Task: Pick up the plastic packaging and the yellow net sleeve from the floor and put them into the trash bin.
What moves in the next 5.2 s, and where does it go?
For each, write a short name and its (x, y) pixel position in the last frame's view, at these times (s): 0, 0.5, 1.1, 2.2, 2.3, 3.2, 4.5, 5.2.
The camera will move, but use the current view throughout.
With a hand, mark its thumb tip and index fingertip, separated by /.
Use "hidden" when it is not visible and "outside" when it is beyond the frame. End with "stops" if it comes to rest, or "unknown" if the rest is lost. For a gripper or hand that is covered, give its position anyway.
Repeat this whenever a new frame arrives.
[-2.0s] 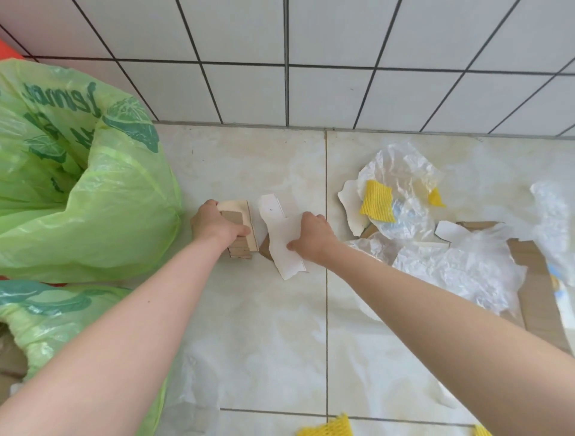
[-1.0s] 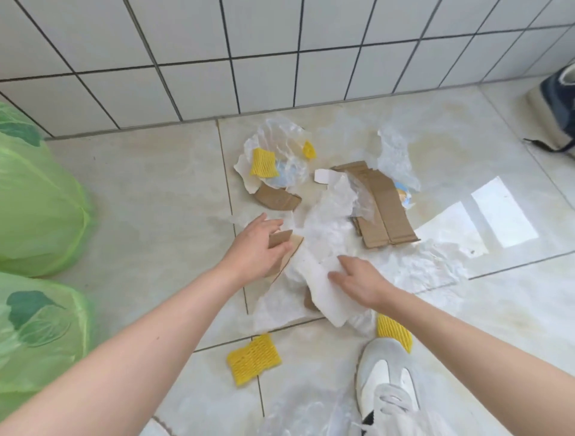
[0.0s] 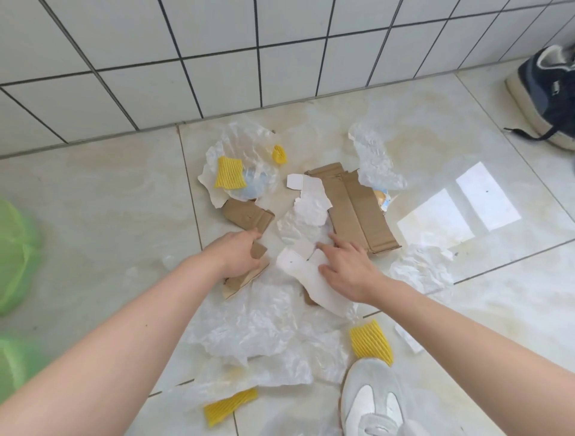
bunch of brown and cream cardboard scraps: (246, 272) (222, 253) (230, 253) (53, 303) outside outside outside hidden
long torn white card with brown scrap: (313, 279) (313, 227) (300, 210) (173, 230) (118, 259) outside outside hidden
small brown cardboard piece: (247, 214) (246, 256) (250, 262) (95, 246) (16, 272) outside hidden hidden
left hand: (261, 259)/(259, 229) (237, 248)/(223, 226) (236, 257)/(237, 237) (74, 272)/(60, 266) outside outside outside (224, 271)/(229, 251)
right hand: (323, 262)/(319, 243) (321, 218)/(320, 218) (307, 206)/(319, 193) (192, 225)/(194, 211) (138, 254)/(142, 235) outside (78, 295)/(75, 281) (292, 235)/(286, 229)

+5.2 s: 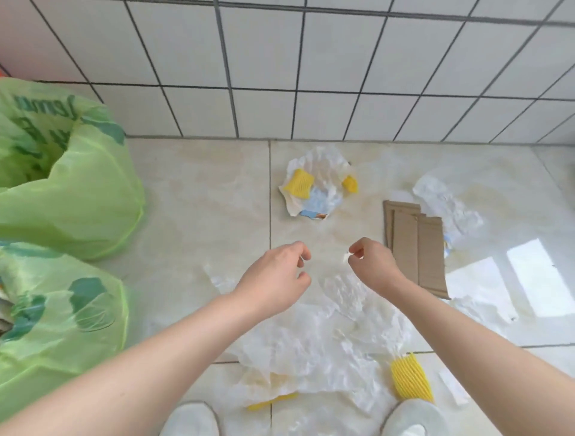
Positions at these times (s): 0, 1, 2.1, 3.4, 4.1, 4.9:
pointed white card scrap: (290, 201) (293, 208) (285, 245) (323, 269) (304, 231) (347, 267)
flattened brown paper cup: hidden (319, 174) (323, 226) (411, 260) (393, 254) (408, 258)
blue printed carton scrap: (314, 206) (314, 206) (314, 206) (329, 289) (313, 246) (345, 238)
wide brown cardboard sheet: (419, 250) (419, 250) (419, 250) (410, 253) (381, 248) (400, 251)
narrow brown cardboard sheet: (395, 220) (395, 220) (395, 220) (395, 220) (395, 220) (346, 260)
yellow net sleeve: (299, 183) (303, 150) (297, 167) stops
clear plastic wrapper: (321, 174) (328, 150) (321, 166) stops
left hand: (304, 269)/(309, 253) (309, 192)/(310, 158) (279, 249)/(282, 216) (330, 257)/(320, 248) (309, 220)/(301, 213) (349, 255)/(339, 245)
right hand: (357, 256)/(350, 250) (338, 195)/(328, 180) (319, 230)/(342, 211) (415, 262)/(420, 254) (394, 257)/(395, 244) (413, 256)/(424, 251)

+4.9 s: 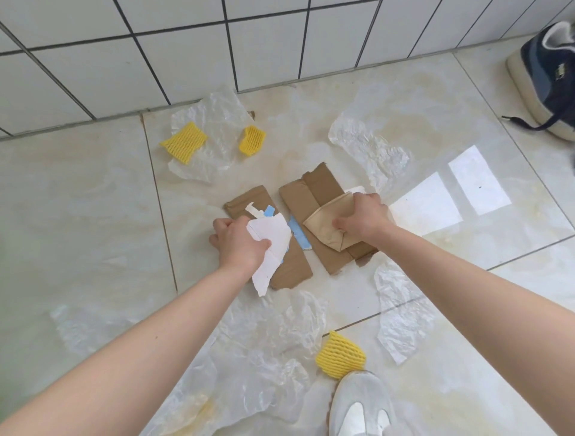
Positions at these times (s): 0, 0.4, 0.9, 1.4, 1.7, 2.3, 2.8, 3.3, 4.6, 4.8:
pointed white card scrap: (270, 249) (267, 247) (244, 250) (149, 293) (104, 332) outside hidden hidden outside outside
flattened brown paper cup: (332, 222) (330, 234) (315, 232) (279, 261) (251, 297) outside hidden hidden hidden hidden
blue printed carton scrap: (266, 213) (260, 210) (233, 210) (128, 248) (82, 274) outside hidden hidden hidden hidden
wide brown cardboard sheet: (323, 216) (322, 228) (303, 226) (262, 260) (228, 305) outside hidden hidden outside outside
narrow brown cardboard sheet: (271, 238) (272, 237) (247, 241) (155, 280) (115, 310) outside hidden hidden outside outside
left hand: (265, 238)/(253, 229) (264, 239)/(255, 227) (240, 241)/(230, 228) (144, 289)/(132, 275) (96, 320)/(62, 302) outside unknown
right hand: (336, 220)/(349, 209) (333, 232)/(342, 219) (314, 230)/(320, 218) (278, 257)/(288, 238) (248, 295)/(264, 252) outside unknown

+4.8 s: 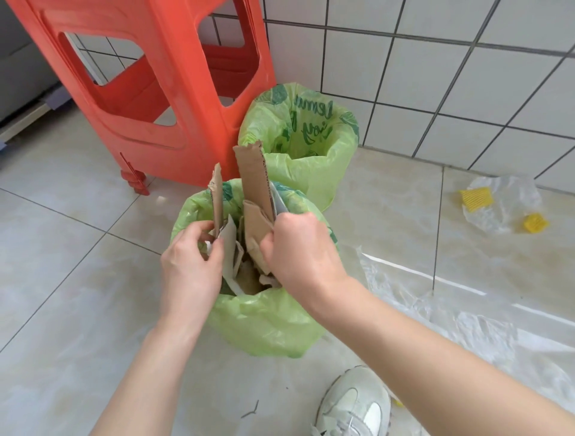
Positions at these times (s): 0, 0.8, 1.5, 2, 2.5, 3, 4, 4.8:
wide brown cardboard sheet: (256, 193) (263, 242) stops
narrow brown cardboard sheet: (217, 202) (242, 195) stops
large crumpled translucent plastic sheet: (440, 324) (440, 324) (440, 324) (440, 324) (440, 324) (502, 395) (520, 399) (432, 338)
clear plastic bag: outside outside outside outside outside outside (472, 369) hidden
left hand: (219, 237)/(215, 222) (251, 242)/(249, 227) (451, 410)/(462, 395) outside outside (420, 373)/(442, 352) (379, 317)/(399, 316) (346, 337)/(328, 300)
right hand: (276, 233)/(288, 247) (333, 229)/(323, 234) (462, 424)/(458, 409) outside outside outside (531, 404)/(533, 391) (448, 369)/(412, 329)

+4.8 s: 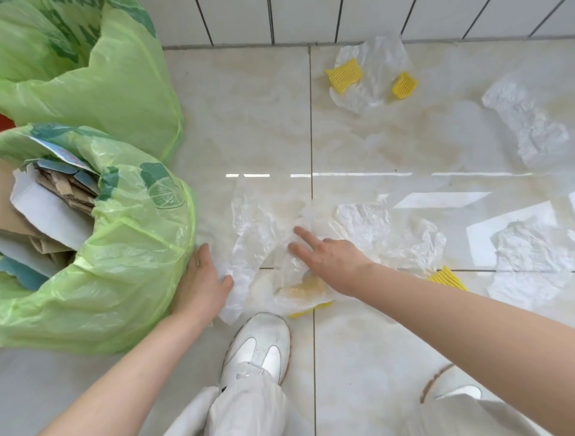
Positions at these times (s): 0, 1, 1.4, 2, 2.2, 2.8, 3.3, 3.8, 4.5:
yellow net sleeve: (304, 297) (304, 297) (304, 297) (313, 259) (320, 213) outside outside (63, 54) hidden
large crumpled translucent plastic sheet: (274, 252) (297, 255) (310, 255) (301, 247) (296, 220) (71, 46) (30, 11) (78, 84) (103, 90)
left hand: (229, 274)/(203, 243) (279, 230)/(244, 233) (302, 233)/(291, 193) (282, 245)/(282, 232) (268, 222)/(270, 207) (40, 15)/outside outside (50, 50)/(39, 39) (67, 95)/(73, 93)
right hand: (332, 265)/(295, 240) (340, 258)/(360, 231) (321, 317)/(316, 257) (341, 270)/(332, 257) (340, 234)/(343, 234) outside outside (104, 65)/(102, 51) (91, 63)/(91, 51)

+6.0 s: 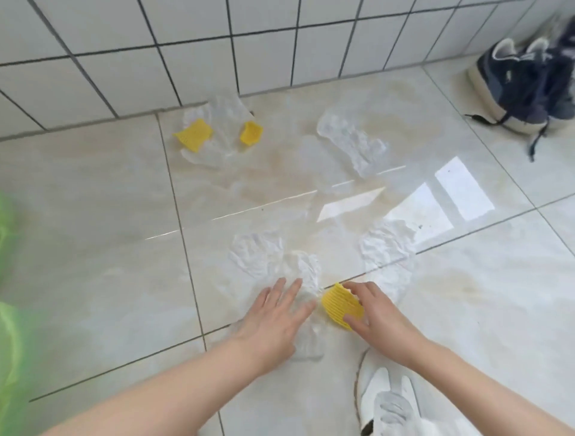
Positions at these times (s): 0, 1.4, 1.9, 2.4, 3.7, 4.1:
yellow net sleeve: (341, 305) (364, 281) (354, 301) (366, 224) (339, 144) (267, 96)
yellow net sleeve: (194, 135) (194, 135) (194, 135) (194, 135) (194, 135) (196, 123)
long crinkled clear plastic wrapper: (353, 142) (353, 142) (353, 142) (353, 142) (329, 135) (264, 87)
crinkled white plastic wrapper: (389, 256) (384, 239) (362, 268) (356, 216) hidden hidden
small crinkled clear plastic wrapper: (256, 253) (256, 253) (256, 253) (268, 251) (218, 176) (206, 133)
clear plastic film scrap: (301, 292) (248, 350) (231, 323) (239, 301) (208, 205) (212, 166)
left hand: (293, 335)/(315, 293) (245, 350)/(245, 333) (227, 330)/(229, 321) (259, 261)/(265, 232) (222, 178)/(214, 168) (214, 131)/(197, 130)
right hand: (344, 316)/(342, 284) (385, 295)/(373, 268) (374, 303)/(351, 285) (371, 228)/(360, 236) (345, 153)/(348, 145) (268, 110)/(267, 115)

